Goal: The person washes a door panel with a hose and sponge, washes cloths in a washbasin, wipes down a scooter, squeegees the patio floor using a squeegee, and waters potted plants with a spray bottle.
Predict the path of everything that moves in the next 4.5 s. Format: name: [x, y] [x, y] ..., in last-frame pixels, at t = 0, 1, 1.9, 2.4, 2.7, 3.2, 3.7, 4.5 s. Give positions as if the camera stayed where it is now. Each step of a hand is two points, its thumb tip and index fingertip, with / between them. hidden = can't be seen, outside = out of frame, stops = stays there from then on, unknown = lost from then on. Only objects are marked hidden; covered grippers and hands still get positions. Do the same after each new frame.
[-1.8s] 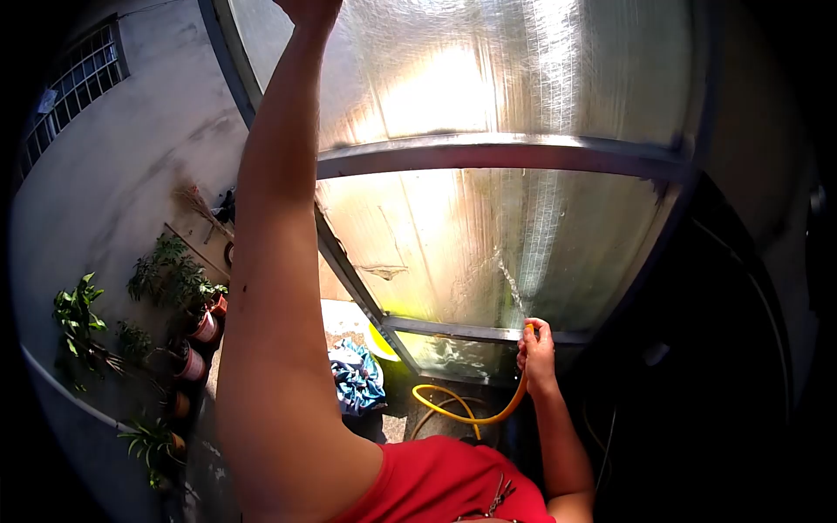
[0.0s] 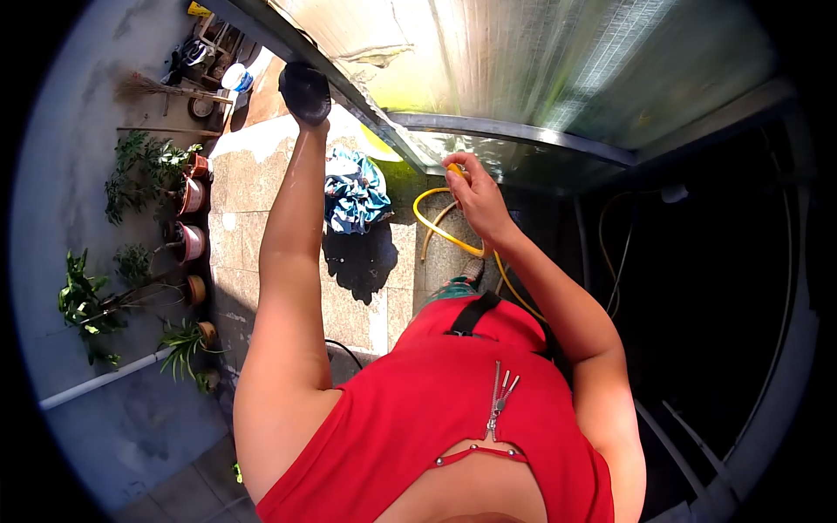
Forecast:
yellow garden hose: [451, 238] [495, 265] [514, 276] [508, 272] [535, 281] [565, 300] [588, 305] [565, 328]
black and yellow cleaning cloth: [305, 92] [254, 64] [577, 141] [586, 157] [669, 180] [669, 175] [634, 222] [634, 303]
left hand: [306, 68]/[306, 63] [238, 61]/[251, 38] [572, 146]/[581, 144] [582, 162]/[591, 159] [658, 174]/[668, 175] [669, 173]/[674, 169] [644, 205]/[650, 193] [647, 295]/[646, 282]
right hand: [448, 175]/[446, 168] [576, 214]/[574, 210] [602, 269]/[603, 267] [589, 263]/[591, 261] [634, 273]/[635, 269] [675, 305]/[674, 300] [684, 314]/[681, 309] [651, 321]/[648, 316]

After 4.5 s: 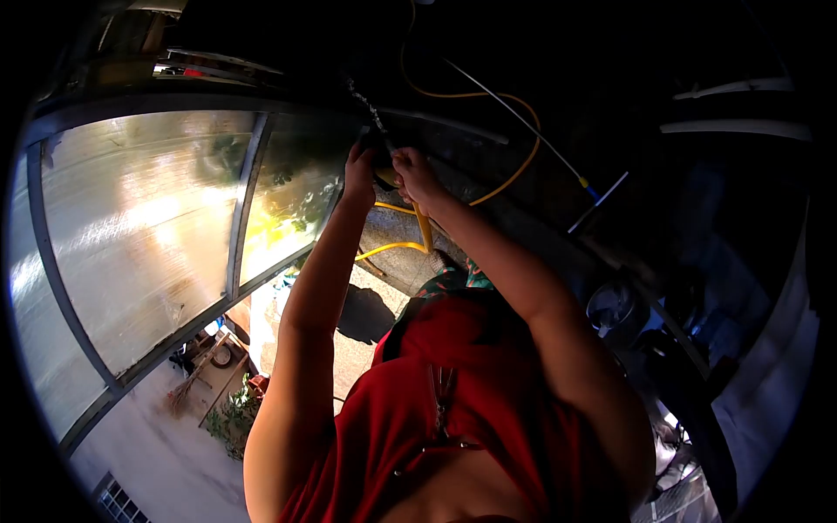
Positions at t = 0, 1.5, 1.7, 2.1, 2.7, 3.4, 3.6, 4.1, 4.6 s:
yellow garden hose: [399, 245] [459, 173] [502, 122] [576, 31] [509, 33] [522, 100] [506, 170] stops
black and yellow cleaning cloth: [383, 165] hidden [419, 190] [433, 173] [450, 153] [474, 135] [479, 139] [458, 158] [467, 157]
left hand: [373, 148]/[370, 137] [399, 220]/[390, 215] [453, 152]/[446, 143] [646, 95]/[636, 69] [451, 127]/[439, 128] [467, 119]/[461, 119] [470, 125]/[465, 125] [450, 148]/[447, 147] [460, 147]/[456, 147]
right hand: [395, 158]/[394, 158] [368, 119]/[365, 109] [651, 18]/[644, 2] unknown

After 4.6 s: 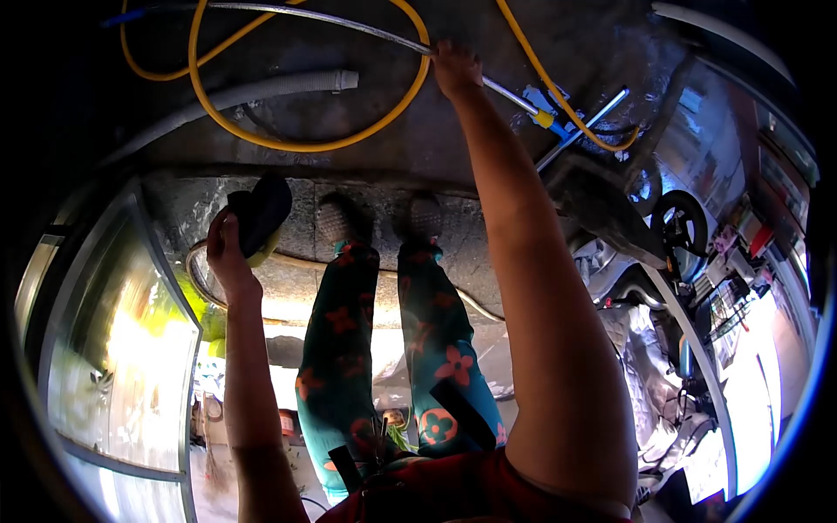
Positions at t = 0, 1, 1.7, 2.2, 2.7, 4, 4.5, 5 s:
black and yellow cleaning cloth: [259, 220] [286, 201] [206, 332] [129, 482] hidden hidden hidden hidden
long squeegee with blue grip: [379, 33] [429, 27] [421, 259] hidden hidden hidden hidden outside
left hand: [229, 217]/[228, 207] [250, 201]/[248, 190] [146, 329]/[147, 299] [100, 476]/[89, 453] unknown
right hand: [432, 57]/[439, 45] [431, 42]/[443, 31] [510, 310]/[533, 287] [564, 492]/[580, 481] outside/[632, 512] unknown

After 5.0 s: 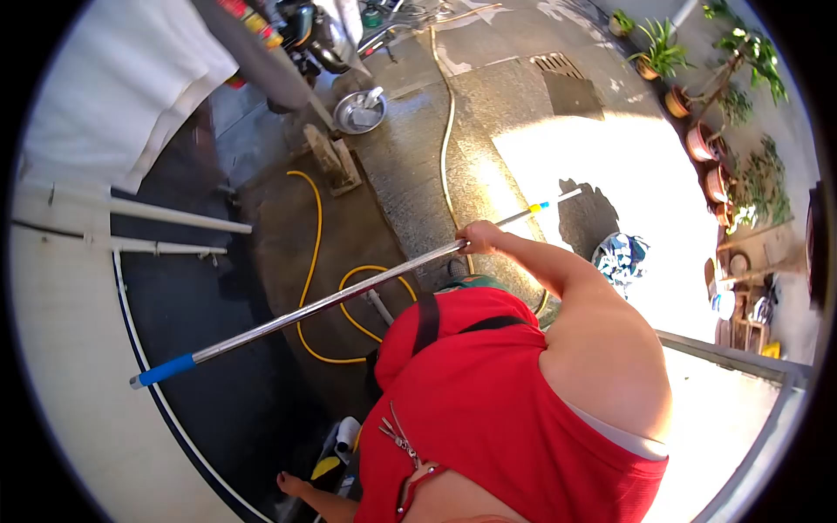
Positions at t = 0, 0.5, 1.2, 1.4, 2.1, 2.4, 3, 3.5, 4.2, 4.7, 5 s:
black and yellow cleaning cloth: [324, 465] [294, 314] [365, 122] [393, 91] [471, 25] [484, 10] outside hidden hidden hidden hidden
long squeegee with blue grip: [386, 276] [488, 99] [642, 68] [642, 77] [646, 11] outside outside outside [658, 65] [719, 123] [691, 102]
left hand: [280, 472]/[278, 475] [274, 292]/[271, 289] [355, 111]/[352, 110] [385, 76]/[382, 74] [464, 16]/[461, 14] outside outside [581, 8]/[586, 5] [637, 73]/[637, 72] [713, 145]/[713, 147] [683, 113]/[683, 113]
right hand: [460, 254]/[461, 244] [536, 158]/[539, 151] [628, 61]/[628, 64] [652, 53]/[650, 58] [675, 5]/[670, 7] outside outside outside [688, 61]/[685, 62] [735, 98]/[736, 106] [731, 114]/[728, 119]

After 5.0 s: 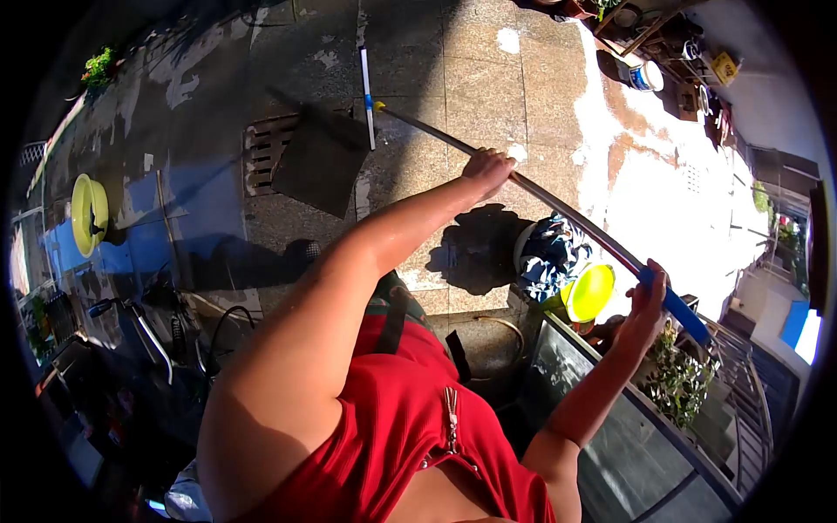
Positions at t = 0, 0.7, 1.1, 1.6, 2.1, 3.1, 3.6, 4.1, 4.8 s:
long squeegee with blue grip: [521, 180] [247, 255] [216, 251] [318, 408] [385, 497] [402, 521] outside outside outside
metal-framed translucent door: [628, 451] [628, 451] [628, 451] [628, 451] [639, 444] [644, 434] [603, 490] outside [530, 506]
left hand: [507, 176]/[506, 171] [268, 249]/[263, 249] [249, 219]/[242, 219] [329, 374]/[321, 376] [583, 439]/[599, 421] [677, 434]/[679, 427] [583, 501]/[589, 495] outside [388, 510]/[378, 513]
right hand: [663, 274]/[653, 264] [233, 236]/[247, 228] [163, 259]/[186, 229] [243, 426]/[245, 414] outside/[319, 520] outside outside outside outside

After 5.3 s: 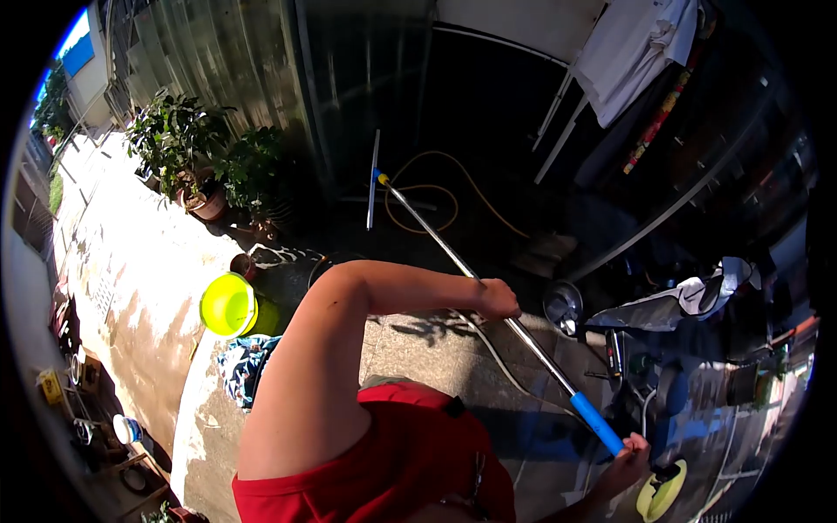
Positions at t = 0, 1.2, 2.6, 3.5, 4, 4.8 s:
long squeegee with blue grip: [484, 290] [411, 208] [504, 461] outside outside outside
left hand: [500, 316]/[505, 315] [407, 206]/[412, 202] [484, 454]/[486, 455] outside outside outside
right hand: [629, 446]/[634, 435] [455, 307]/[466, 282] outside outside unknown

